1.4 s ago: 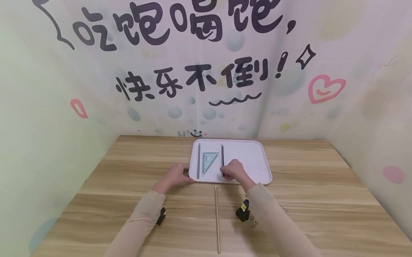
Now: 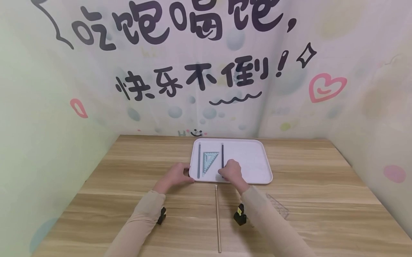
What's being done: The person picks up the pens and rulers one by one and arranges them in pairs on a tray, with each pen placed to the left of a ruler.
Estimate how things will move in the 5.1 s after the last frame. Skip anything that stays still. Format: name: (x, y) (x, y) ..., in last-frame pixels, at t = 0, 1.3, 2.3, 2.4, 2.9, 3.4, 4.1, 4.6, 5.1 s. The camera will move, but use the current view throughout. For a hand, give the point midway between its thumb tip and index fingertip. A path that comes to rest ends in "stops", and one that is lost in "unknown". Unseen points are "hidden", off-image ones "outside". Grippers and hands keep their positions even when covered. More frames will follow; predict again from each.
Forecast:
right hand: (222, 173) (222, 174) (224, 170) (224, 169) (225, 166) (224, 167) (233, 171) (238, 177) (245, 185)

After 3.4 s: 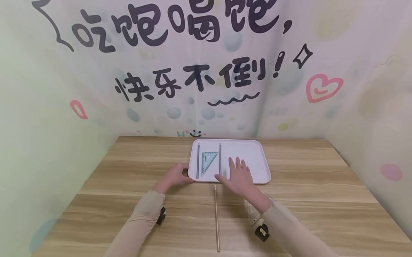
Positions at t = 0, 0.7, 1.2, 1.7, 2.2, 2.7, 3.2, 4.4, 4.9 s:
right hand: (223, 166) (231, 171) (236, 177) (243, 184) (246, 194) (248, 199) (250, 203) (250, 208) (250, 208)

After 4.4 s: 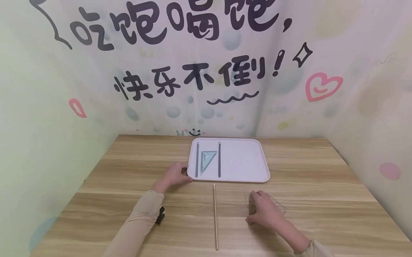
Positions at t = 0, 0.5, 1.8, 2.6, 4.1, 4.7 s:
clear isosceles triangle ruler: (253, 206) (253, 207) (256, 208) (255, 206) (244, 178) (243, 172)
right hand: (248, 207) (249, 207) (252, 201) (254, 199) (247, 173) (246, 166)

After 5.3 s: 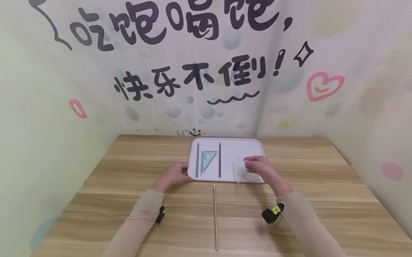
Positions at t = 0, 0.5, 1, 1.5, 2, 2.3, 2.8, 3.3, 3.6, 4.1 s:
clear isosceles triangle ruler: (240, 170) (239, 167) (238, 166) (237, 165) (236, 164) (235, 164) stops
right hand: (244, 162) (242, 159) (241, 159) (241, 158) (239, 158) stops

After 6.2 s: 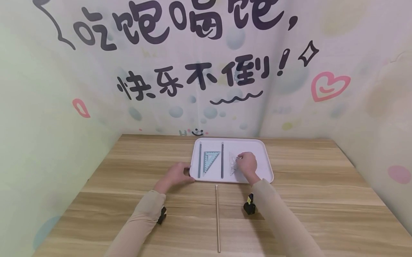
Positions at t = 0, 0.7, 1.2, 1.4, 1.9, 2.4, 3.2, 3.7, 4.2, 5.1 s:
right hand: (238, 158) (237, 159) (237, 155) (237, 152) (237, 151) (237, 154) (229, 164) (224, 170) (225, 174) (219, 192)

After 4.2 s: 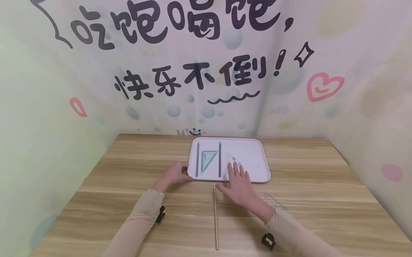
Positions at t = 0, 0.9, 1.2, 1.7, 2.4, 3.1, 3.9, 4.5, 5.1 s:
right hand: (222, 173) (217, 190) (216, 194) (215, 205) (214, 224) (214, 235) (217, 235) (221, 238) (222, 239)

